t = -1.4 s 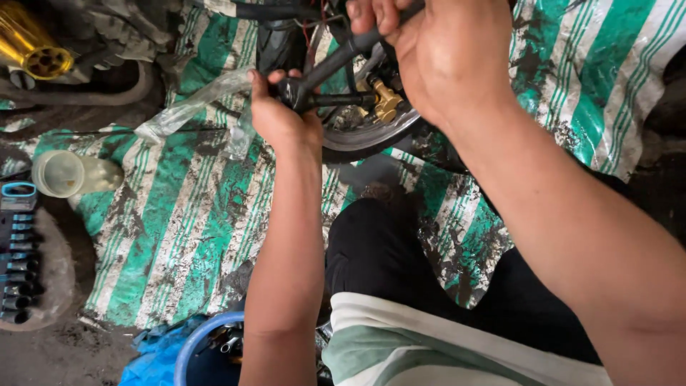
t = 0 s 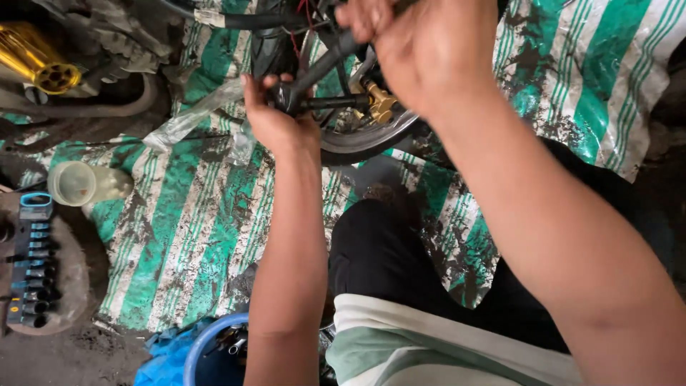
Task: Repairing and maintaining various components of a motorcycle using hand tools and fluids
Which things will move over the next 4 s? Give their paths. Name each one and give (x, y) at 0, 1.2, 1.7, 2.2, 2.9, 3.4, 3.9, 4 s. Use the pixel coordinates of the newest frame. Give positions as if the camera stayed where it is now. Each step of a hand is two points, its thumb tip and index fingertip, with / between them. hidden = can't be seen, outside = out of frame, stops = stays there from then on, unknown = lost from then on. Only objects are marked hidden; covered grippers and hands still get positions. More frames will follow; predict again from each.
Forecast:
black ratchet wrench with socket extension: (319, 72) (313, 118) (312, 126) (317, 78) (322, 102) (324, 112) (316, 88) (318, 89)
left hand: (242, 76)/(256, 81) (249, 63)/(275, 84) (250, 65)/(280, 84) (240, 84)/(270, 86) (255, 65)/(280, 81) (256, 71)/(286, 83) (240, 71)/(262, 77) (243, 71)/(259, 78)

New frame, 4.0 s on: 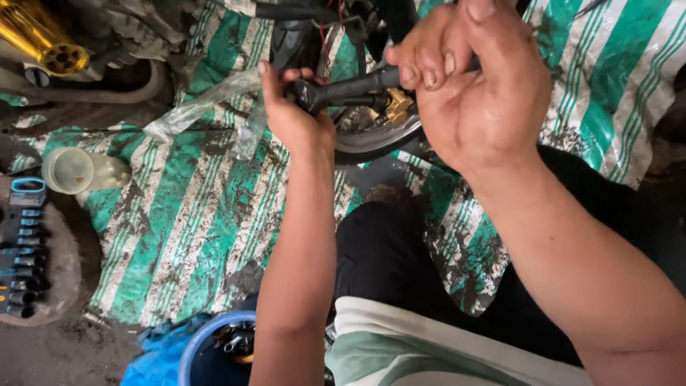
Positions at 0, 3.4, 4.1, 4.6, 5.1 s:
black ratchet wrench with socket extension: (345, 88) hidden (435, 151) (435, 167) (437, 156)
left hand: (262, 65)/(277, 73) (259, 77)/(266, 83) (355, 130)/(358, 120) (372, 99)/(366, 86) (364, 98)/(367, 88)

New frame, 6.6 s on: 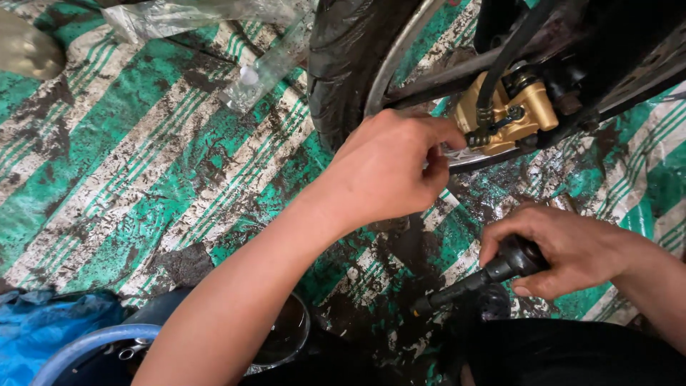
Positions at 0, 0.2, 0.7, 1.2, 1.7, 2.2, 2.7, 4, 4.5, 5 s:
black ratchet wrench with socket extension: (497, 269) (496, 272) (494, 272) (499, 274) (498, 278) (505, 284) (524, 289) outside outside outside
left hand: (430, 161)/(460, 153) (430, 161)/(445, 167) (435, 171)/(428, 170) (495, 175)/(507, 98) (468, 169)/(492, 126) (446, 157)/(469, 145) (429, 183)/(470, 164) unknown
right hand: (514, 289)/(490, 272) (512, 290)/(488, 273) (510, 292)/(483, 269) (517, 295)/(487, 271) (518, 301)/(491, 276) (526, 310)/(494, 284) (552, 323)/(515, 294) outside outside outside

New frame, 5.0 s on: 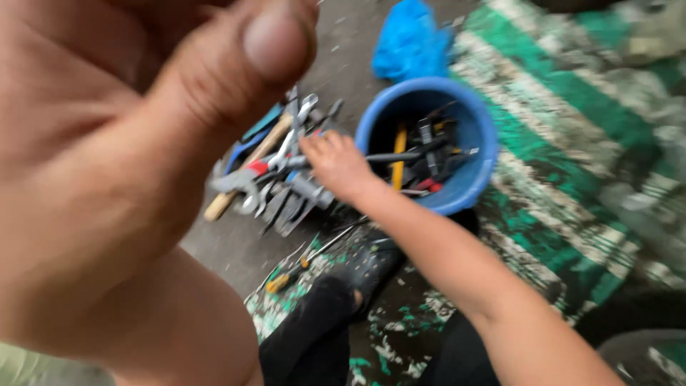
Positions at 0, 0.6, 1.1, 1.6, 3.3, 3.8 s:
black ratchet wrench with socket extension: (373, 159) (366, 173) stops
right hand: (314, 172)/(305, 145) (562, 353)/(539, 290) outside unknown

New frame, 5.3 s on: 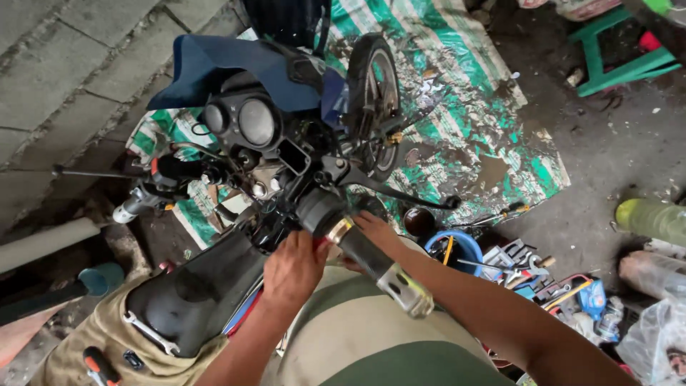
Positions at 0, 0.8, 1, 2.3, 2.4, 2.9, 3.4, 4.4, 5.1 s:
white plastic brake fluid bottle: (334, 251) (322, 266) (319, 269) (433, 111) (405, 102) (326, 113) (294, 126) (271, 130) (268, 132)
red bottle cap: (319, 244) (313, 258) (312, 263) (259, 249) (258, 244) (256, 252) (257, 245) stops
left hand: (329, 246)/(308, 243) (314, 266)/(306, 260) (316, 272)/(307, 265) (285, 248)/(271, 230) (284, 244)/(268, 225) (284, 248)/(267, 231) (289, 242)/(272, 227) stops
right hand: (345, 245)/(348, 231) (337, 250)/(332, 237) (336, 253)/(335, 239) (442, 129)/(450, 91) (425, 119)/(427, 70) (349, 112)/(331, 82) (358, 110)/(319, 88) (364, 108)/(319, 91) (372, 108)/(321, 94)

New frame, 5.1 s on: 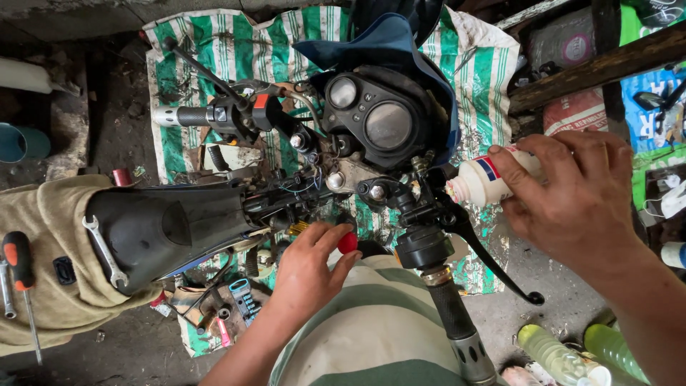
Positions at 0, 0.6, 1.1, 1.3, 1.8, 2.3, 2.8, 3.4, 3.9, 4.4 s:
white plastic brake fluid bottle: (494, 177) (511, 174) (371, 291) (334, 302) (279, 301) (273, 315) (269, 314) (230, 302) (105, 238) (104, 236)
red bottle cap: (347, 242) (346, 250) (354, 285) (315, 297) (255, 302) (251, 310) (234, 308) (215, 307) (84, 236) (61, 235)
left hand: (358, 253)/(348, 226) (350, 261)/(353, 234) (357, 296)/(356, 273) (325, 308)/(319, 287) (268, 310)/(252, 296) (267, 319)/(246, 305) (255, 333)/(252, 317) (224, 309)/(207, 303) (98, 240)/(87, 229) (93, 229)/(57, 207)
right hand: (524, 189)/(497, 153) (488, 196)/(513, 158) (368, 300)/(381, 269) (330, 311)/(330, 280) (283, 314)/(281, 285) (270, 327)/(276, 298) (270, 327)/(271, 297) (243, 331)/(238, 285) (318, 321)/(318, 287) (355, 337)/(364, 317)

